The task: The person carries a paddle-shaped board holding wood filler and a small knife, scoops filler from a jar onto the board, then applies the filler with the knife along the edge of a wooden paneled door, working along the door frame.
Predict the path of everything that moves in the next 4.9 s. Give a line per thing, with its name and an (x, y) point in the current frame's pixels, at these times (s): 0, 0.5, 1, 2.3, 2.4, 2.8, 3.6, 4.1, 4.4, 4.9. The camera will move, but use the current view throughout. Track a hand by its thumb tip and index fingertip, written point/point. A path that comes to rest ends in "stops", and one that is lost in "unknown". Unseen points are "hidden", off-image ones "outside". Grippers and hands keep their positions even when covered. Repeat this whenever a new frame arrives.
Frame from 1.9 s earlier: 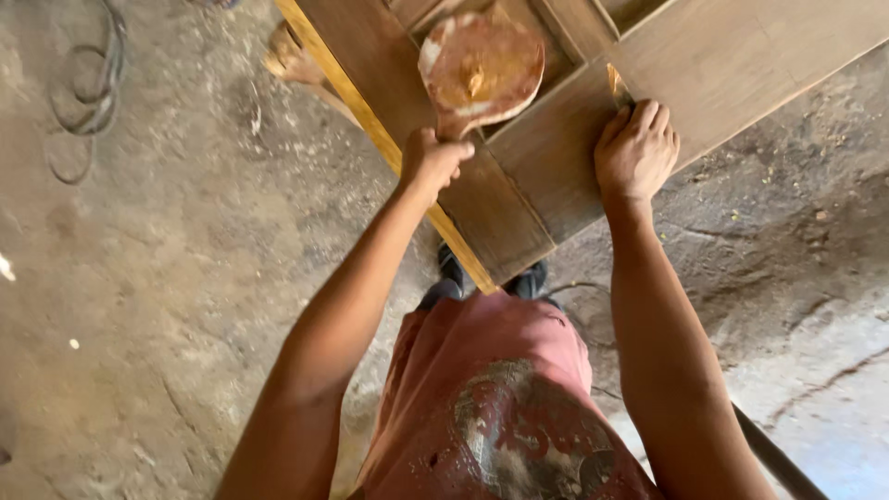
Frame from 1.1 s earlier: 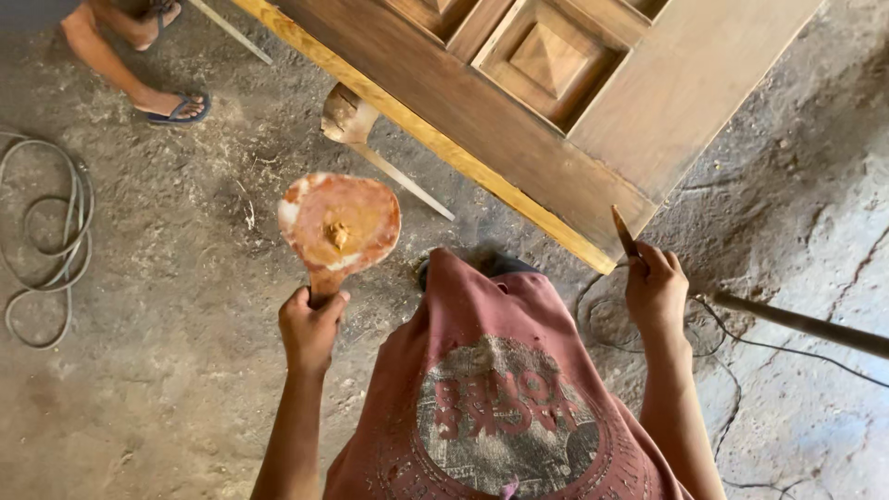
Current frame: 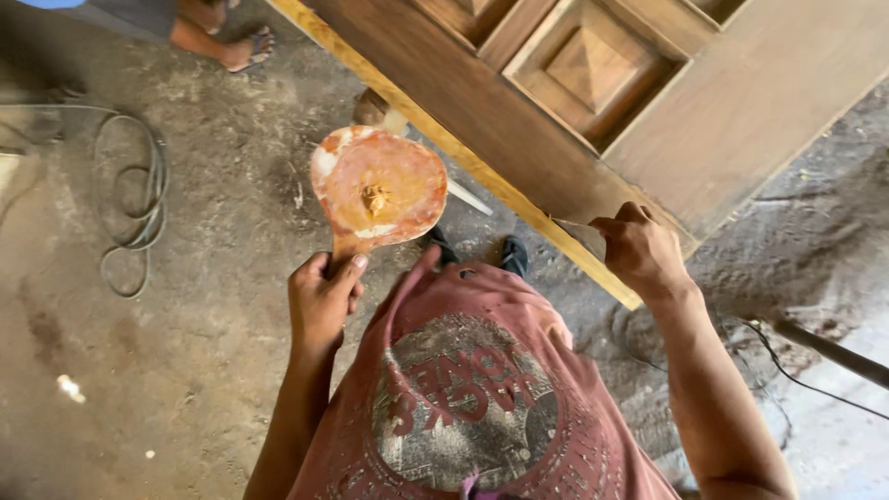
paddle-shaped board with wood filler: (378, 190) (407, 185) (436, 183) (457, 202) (458, 200) (454, 200) (465, 197) (473, 195) stops
small knife: (586, 226) (635, 194) (646, 198) (624, 187) (632, 186) (624, 185) (635, 188) (621, 184) (621, 186) (614, 204)
left hand: (360, 260)/(356, 269) (387, 256)/(378, 267) (411, 257)/(403, 271) (435, 271)/(424, 283) (434, 269)/(425, 282) (433, 271)/(421, 284) (443, 265)/(432, 277) (451, 263)/(439, 272) stops
right hand: (614, 233)/(593, 223) (649, 215)/(637, 194) (664, 219)/(651, 200) (638, 206)/(625, 189) (645, 203)/(632, 186) (641, 204)/(629, 185) (643, 194)/(636, 183) (636, 203)/(624, 186) (643, 201)/(627, 186) (637, 215)/(621, 201)

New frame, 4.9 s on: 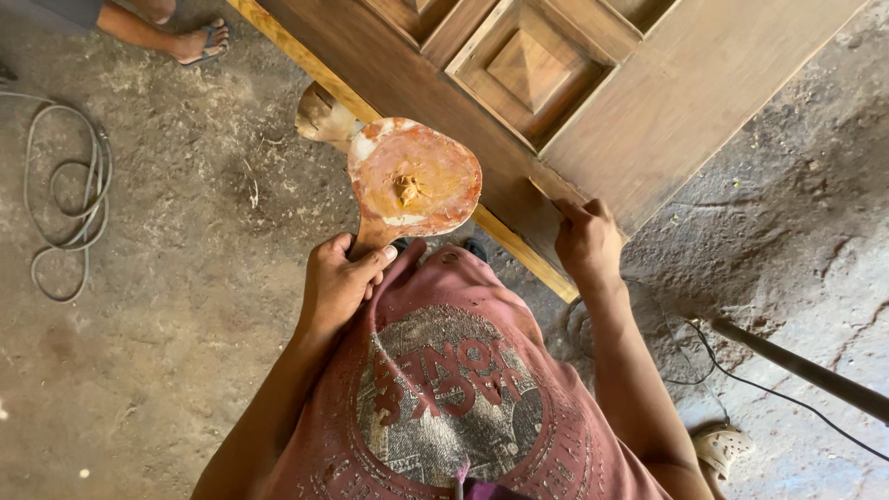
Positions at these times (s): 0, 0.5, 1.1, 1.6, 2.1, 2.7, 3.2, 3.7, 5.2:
paddle-shaped board with wood filler: (413, 182) (427, 179) (437, 179) (482, 188) (496, 202) (499, 208) (494, 212) (499, 210) (478, 192)
small knife: (554, 201) (596, 214) (646, 228) (598, 266) (605, 311) (606, 256) (628, 294) (631, 277) (576, 245)
left hand: (390, 251)/(377, 260) (400, 250)/(386, 256) (403, 249)/(392, 254) (436, 237)/(425, 246) (454, 234)/(441, 246) (462, 251)/(441, 256) (454, 250)/(445, 259) (461, 252)/(448, 259) (436, 240)/(423, 216)
right hand: (575, 212)/(560, 198) (565, 237)/(557, 230) (640, 249)/(649, 231) (595, 286)/(602, 264) (600, 320)/(609, 302) (612, 255)/(603, 260) (632, 305)/(635, 299) (643, 289)/(641, 274) (595, 263)/(572, 240)

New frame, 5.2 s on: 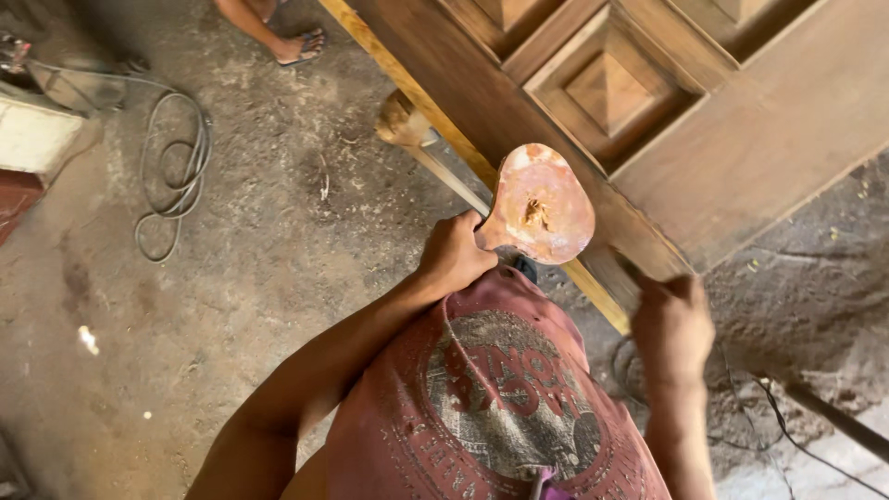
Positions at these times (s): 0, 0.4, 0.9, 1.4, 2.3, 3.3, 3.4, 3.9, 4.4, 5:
paddle-shaped board with wood filler: (540, 207) (482, 161) (370, 95) (426, 99) (532, 88) (550, 67) (554, 58) (555, 60) (546, 70) (537, 76)
small knife: (635, 272) (681, 239) (627, 174) (622, 167) (615, 192) (559, 126) (553, 100) (565, 107) (551, 249) (546, 252)
left hand: (493, 248)/(484, 224) (443, 231)/(430, 221) (362, 168)/(349, 165) (389, 161)/(377, 151) (460, 132)/(457, 104) (497, 89)/(487, 56) (497, 90)/(485, 54) (497, 89)/(485, 60) (492, 89)/(480, 59) (493, 85)/(479, 55)
right hand: (653, 293)/(631, 267) (697, 259)/(694, 258) (633, 184)/(636, 191) (622, 179)/(630, 187) (613, 207)/(620, 210) (568, 142)/(563, 124) (569, 132)/(561, 107) (572, 129)/(563, 106) (556, 264)/(552, 245) (556, 276)/(548, 253)

